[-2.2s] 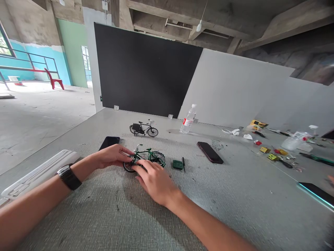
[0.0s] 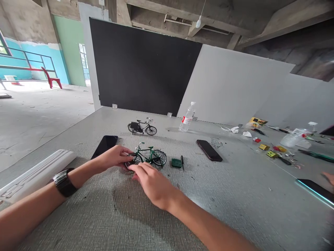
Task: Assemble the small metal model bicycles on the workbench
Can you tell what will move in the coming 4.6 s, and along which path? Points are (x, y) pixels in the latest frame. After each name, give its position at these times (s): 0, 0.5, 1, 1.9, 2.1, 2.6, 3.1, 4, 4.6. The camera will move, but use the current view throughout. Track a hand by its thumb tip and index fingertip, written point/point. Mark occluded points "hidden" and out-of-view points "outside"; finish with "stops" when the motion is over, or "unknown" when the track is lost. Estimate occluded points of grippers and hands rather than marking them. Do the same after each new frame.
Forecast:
left hand: (136, 158)/(137, 157) (138, 162)/(139, 161) (137, 162)/(139, 161) (137, 162)/(138, 160) (136, 161)/(137, 160) (136, 165)/(137, 159) (137, 165)/(137, 158) (138, 167)/(137, 159) (140, 169)/(138, 162)
right hand: (139, 175)/(128, 171) (143, 162)/(140, 162) (143, 162)/(140, 162) (144, 161)/(139, 162) (144, 163)/(139, 163) (142, 166)/(139, 166) (128, 192)/(128, 186) (128, 192)/(130, 192) (137, 166)/(139, 167)

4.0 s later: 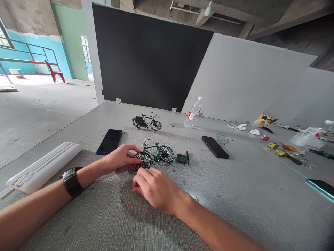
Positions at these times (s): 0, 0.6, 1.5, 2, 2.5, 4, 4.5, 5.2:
right hand: (134, 186)/(136, 186) (142, 161)/(144, 162) (143, 160)/(144, 161) (144, 159)/(145, 161) (145, 157)/(144, 161) (145, 159)/(143, 162) (142, 162)/(143, 160) (142, 162)/(142, 162)

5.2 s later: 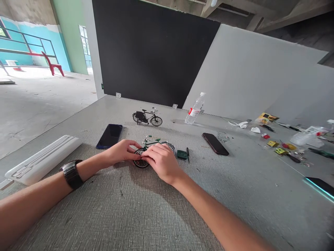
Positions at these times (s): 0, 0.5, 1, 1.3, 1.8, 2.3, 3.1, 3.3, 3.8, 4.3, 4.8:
right hand: (143, 157)/(142, 157) (140, 159)/(143, 155) (138, 160)/(143, 156) (139, 158)/(143, 156) (141, 156)/(143, 157) (144, 156)/(143, 157) (143, 157)/(142, 158) (145, 156)/(142, 156) (148, 156)/(142, 156) (147, 158)/(141, 157) (160, 162)/(158, 147)

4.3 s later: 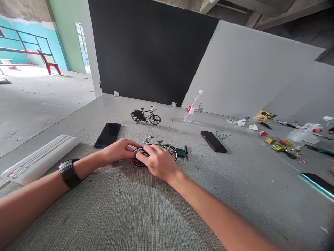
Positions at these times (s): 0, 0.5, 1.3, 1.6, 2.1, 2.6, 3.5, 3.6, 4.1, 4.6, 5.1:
left hand: (139, 156)/(144, 149) (141, 154)/(144, 148) (142, 156)/(145, 149) (141, 155)/(144, 149) (149, 158)/(149, 155) (147, 154)/(146, 157) (146, 159)/(147, 162) (145, 158)/(146, 162) (145, 155)/(145, 159) stops
right hand: (145, 156)/(139, 156) (158, 160)/(156, 145) (143, 168)/(143, 162) (152, 160)/(151, 154) (152, 161)/(149, 151) (144, 169)/(146, 149) (143, 170)/(147, 153) (143, 170)/(147, 154) (150, 160)/(144, 151) stops

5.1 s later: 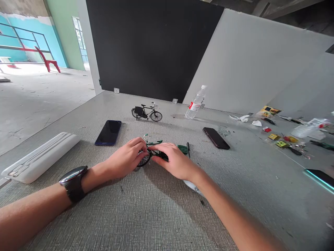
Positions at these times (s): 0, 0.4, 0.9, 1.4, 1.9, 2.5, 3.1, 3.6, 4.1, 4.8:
green model bicycle: (156, 151) (156, 152) (156, 152) (155, 149) (153, 150) (154, 141) (150, 143) (151, 145) (150, 148) (149, 148)
left hand: (148, 151)/(147, 154) (148, 152)/(147, 155) (147, 152)/(147, 155) (147, 154)/(150, 146) (142, 143)/(147, 144) (143, 143)/(146, 143) (149, 148)/(150, 150) (153, 153)/(155, 155) (152, 150)/(152, 152) (151, 150)/(151, 152)
right hand: (152, 158)/(146, 148) (153, 157)/(145, 148) (152, 157)/(145, 147) (156, 149)/(149, 142) (155, 163)/(152, 144) (162, 135)/(156, 135) (153, 147)/(157, 151) (153, 151)/(157, 155) (153, 152)/(154, 156) (151, 153)/(152, 156)

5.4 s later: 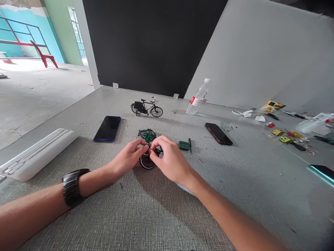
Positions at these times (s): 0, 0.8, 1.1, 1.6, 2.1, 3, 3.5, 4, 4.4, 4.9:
green model bicycle: (150, 144) (149, 144) (149, 144) (149, 145) (149, 148) (148, 147) (154, 143) (156, 142) (153, 139) (154, 138)
left hand: (151, 146)/(150, 149) (151, 144)/(149, 148) (150, 145)/(149, 148) (149, 143)/(149, 147) (150, 145)/(146, 153) (152, 152)/(149, 151) (143, 138)/(139, 129) (141, 139)/(139, 134) (139, 135)/(136, 132) (140, 138)/(134, 136)
right hand: (152, 149)/(152, 153) (151, 150)/(153, 148) (151, 151)/(152, 144) (159, 140)/(159, 141) (164, 143)/(166, 146) (163, 146)/(162, 148) (173, 132)/(168, 135) (167, 137)/(166, 128) (167, 138)/(166, 126) (172, 141)/(168, 138)

